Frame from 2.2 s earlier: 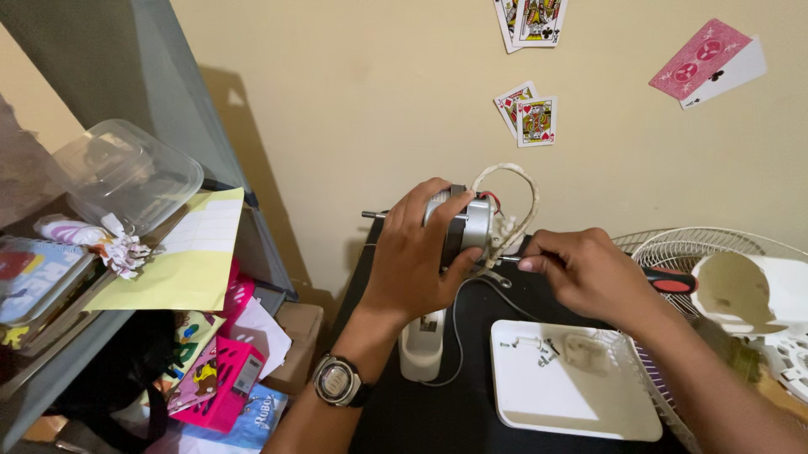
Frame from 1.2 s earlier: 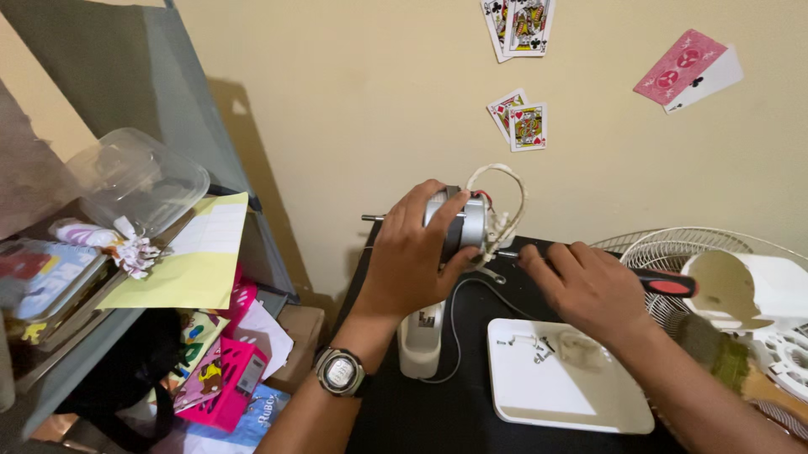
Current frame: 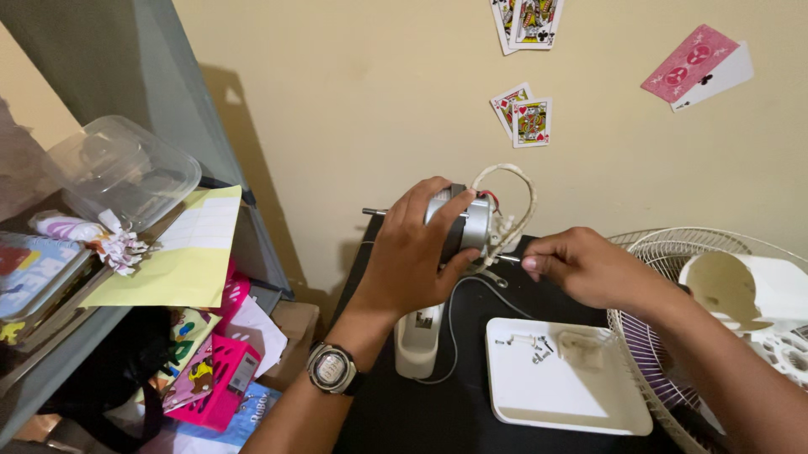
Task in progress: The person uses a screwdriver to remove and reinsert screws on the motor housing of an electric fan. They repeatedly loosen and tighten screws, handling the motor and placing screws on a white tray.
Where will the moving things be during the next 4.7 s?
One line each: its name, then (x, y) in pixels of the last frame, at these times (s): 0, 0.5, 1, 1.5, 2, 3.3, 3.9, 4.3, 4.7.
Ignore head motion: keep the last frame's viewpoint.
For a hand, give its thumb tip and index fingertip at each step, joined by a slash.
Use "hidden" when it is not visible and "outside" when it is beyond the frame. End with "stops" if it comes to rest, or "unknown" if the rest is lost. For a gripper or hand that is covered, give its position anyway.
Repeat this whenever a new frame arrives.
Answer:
screwdriver with red and black handle: (593, 275) (596, 261) (608, 278) (604, 270) (594, 274) (610, 272) (606, 273) (602, 280) (589, 307)
right hand: (524, 261)/(537, 277) (560, 277)/(531, 249) (566, 285)/(537, 251) (552, 280)/(530, 252) (556, 276)/(528, 262) (560, 280)/(535, 255) (559, 280)/(538, 263) (554, 279)/(532, 263) (534, 292)/(530, 278)

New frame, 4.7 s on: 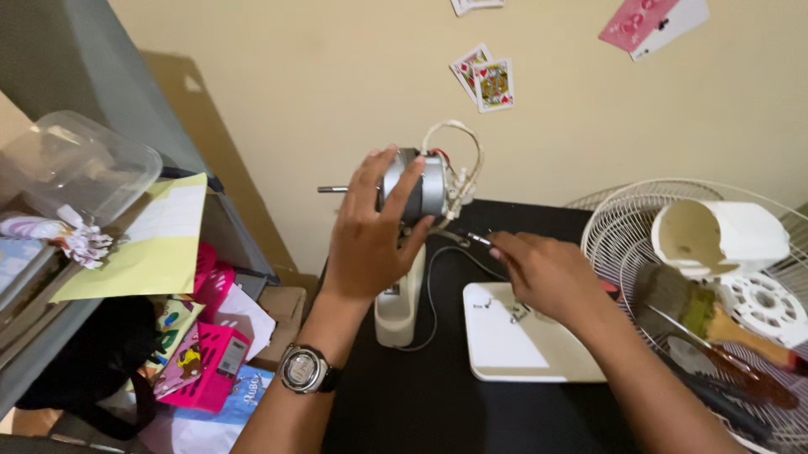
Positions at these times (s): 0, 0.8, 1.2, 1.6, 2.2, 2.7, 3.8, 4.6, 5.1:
electric fan motor on white stand: (412, 189) (431, 191) stops
screwdriver with red and black handle: (543, 265) (556, 313) (569, 307) (564, 302) stops
left hand: (430, 220)/(420, 160) (486, 326)/(492, 308) (489, 312)/(490, 295) (476, 304)/(479, 282) (481, 305)/(480, 281) (481, 305)/(482, 282) (462, 316)/(484, 277) (474, 317)/(486, 282) (496, 310)/(494, 290)
right hand: (499, 257)/(494, 244) (533, 301)/(530, 283) (546, 299)/(540, 278) (509, 314)/(499, 300) (497, 312)/(495, 305) (529, 304)/(526, 294) (524, 313)/(522, 304) (507, 310)/(509, 304) (517, 296)/(512, 292)

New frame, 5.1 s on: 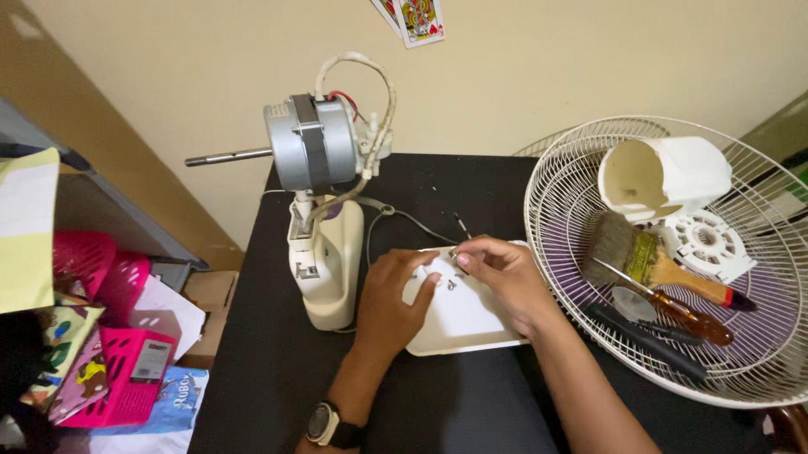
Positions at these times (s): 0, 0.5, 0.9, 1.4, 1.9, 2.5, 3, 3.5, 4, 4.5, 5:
electric fan motor on white stand: (313, 148) (313, 148) (313, 148) (313, 148) (313, 148) (310, 148) (312, 142) (292, 155) (264, 162) (266, 163) (272, 168)
small metal screw: (452, 255) (445, 260) (442, 260) (449, 259) (453, 263) (445, 198) (427, 197) (410, 208) (370, 220) (347, 238) (376, 210)
left hand: (435, 278)/(432, 255) (440, 268)/(431, 261) (436, 267)/(431, 258) (432, 270)/(440, 257) (436, 272)/(442, 261) (382, 188)/(348, 126) (370, 177)/(327, 109) (287, 197)/(268, 126) (247, 206)/(215, 141) (292, 219)/(282, 172) (304, 217)/(300, 172)
right hand: (459, 259)/(454, 255) (454, 265)/(447, 259) (450, 264)/(444, 259) (455, 265)/(451, 261) (453, 271)/(453, 266) (454, 211)/(455, 196) (435, 212)/(435, 198) (419, 223)/(418, 209) (385, 241)/(380, 226) (365, 257)/(358, 243) (386, 223)/(379, 209)

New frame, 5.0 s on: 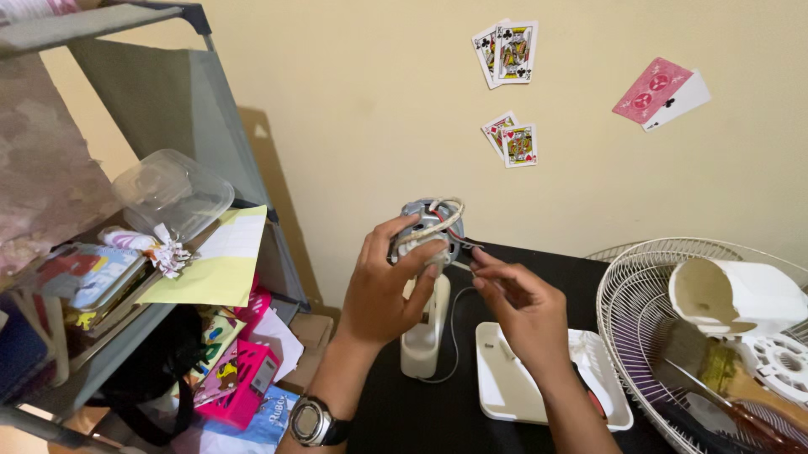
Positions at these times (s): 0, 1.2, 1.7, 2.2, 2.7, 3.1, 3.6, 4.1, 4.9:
screwdriver with red and black handle: (571, 366) (571, 366) (571, 366) (571, 366) (571, 366) (571, 366) (571, 366) (571, 366) (569, 347)
small metal screw: (473, 272) (453, 259) (457, 254) (456, 261) hidden hidden hidden hidden hidden
left hand: (434, 268)/(440, 240) (436, 271)/(434, 237) (432, 273)/(432, 243) (431, 275)/(434, 239) (427, 284)/(423, 247) (449, 281)/(462, 249) (426, 276)/(413, 246) (427, 274)/(418, 242) (537, 347)/(539, 321)
right hand: (479, 283)/(475, 272) (454, 266)/(459, 257) (457, 263)/(464, 251) (456, 268)/(464, 259) (492, 288)/(493, 274) (499, 297)/(498, 273) (495, 298)/(492, 280) (480, 299)/(475, 279) (559, 349)/(556, 328)

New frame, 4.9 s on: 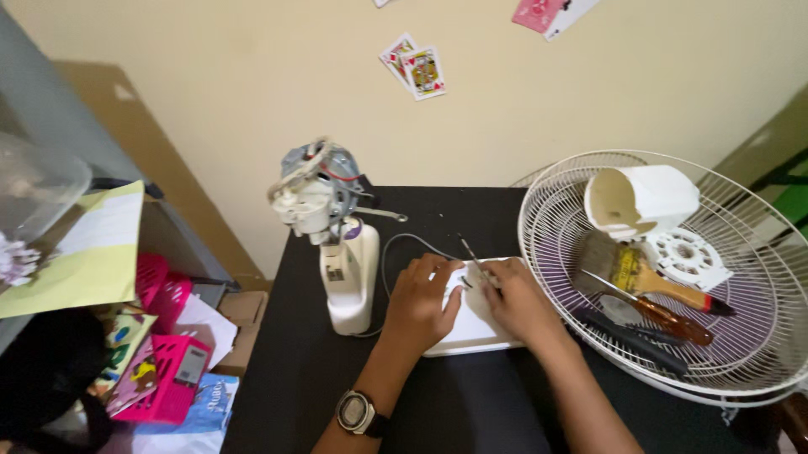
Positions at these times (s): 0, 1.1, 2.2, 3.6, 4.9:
screwdriver with red and black handle: (492, 282) (451, 290) (427, 266) (434, 265) (458, 197)
left hand: (460, 289)/(460, 263) (348, 290)/(324, 271) (371, 267)/(317, 230) (340, 214)/(300, 155) (375, 201)/(343, 155)
right hand: (486, 285)/(482, 265) (447, 299)/(433, 263) (436, 285)/(420, 246) (434, 282)/(419, 244) (456, 216)/(448, 187)

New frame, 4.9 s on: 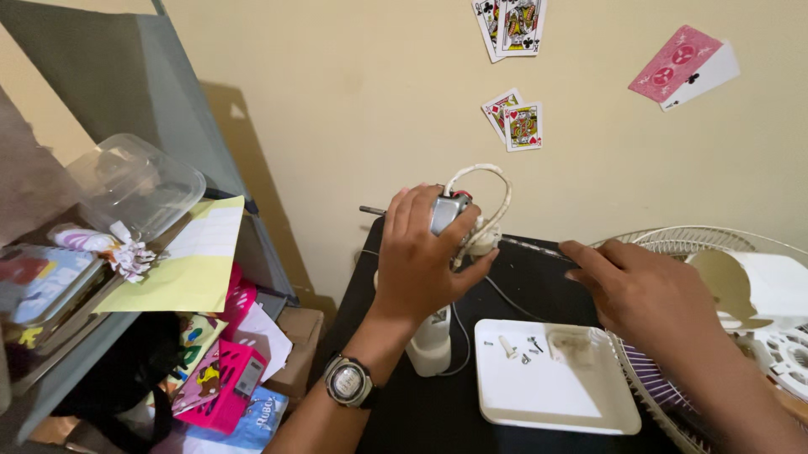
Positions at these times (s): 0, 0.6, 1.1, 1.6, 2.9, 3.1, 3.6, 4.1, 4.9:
screwdriver with red and black handle: (587, 264) (600, 306) (594, 315) (605, 274) (608, 260) (605, 262) (602, 254) (601, 261) (600, 250)
left hand: (492, 252)/(475, 204) (466, 268)/(463, 222) (477, 267)/(469, 219) (488, 255)/(483, 208) (491, 249)/(480, 204) (492, 249)/(481, 204) (491, 253)/(482, 212) stops
right hand: (570, 278)/(565, 247) (608, 337)/(577, 290) (617, 356)/(572, 285) (607, 297)/(576, 253) (590, 273)/(588, 240) (591, 276)/(596, 255) (593, 268)/(598, 242) (585, 278)/(601, 246) (612, 268)/(588, 243)

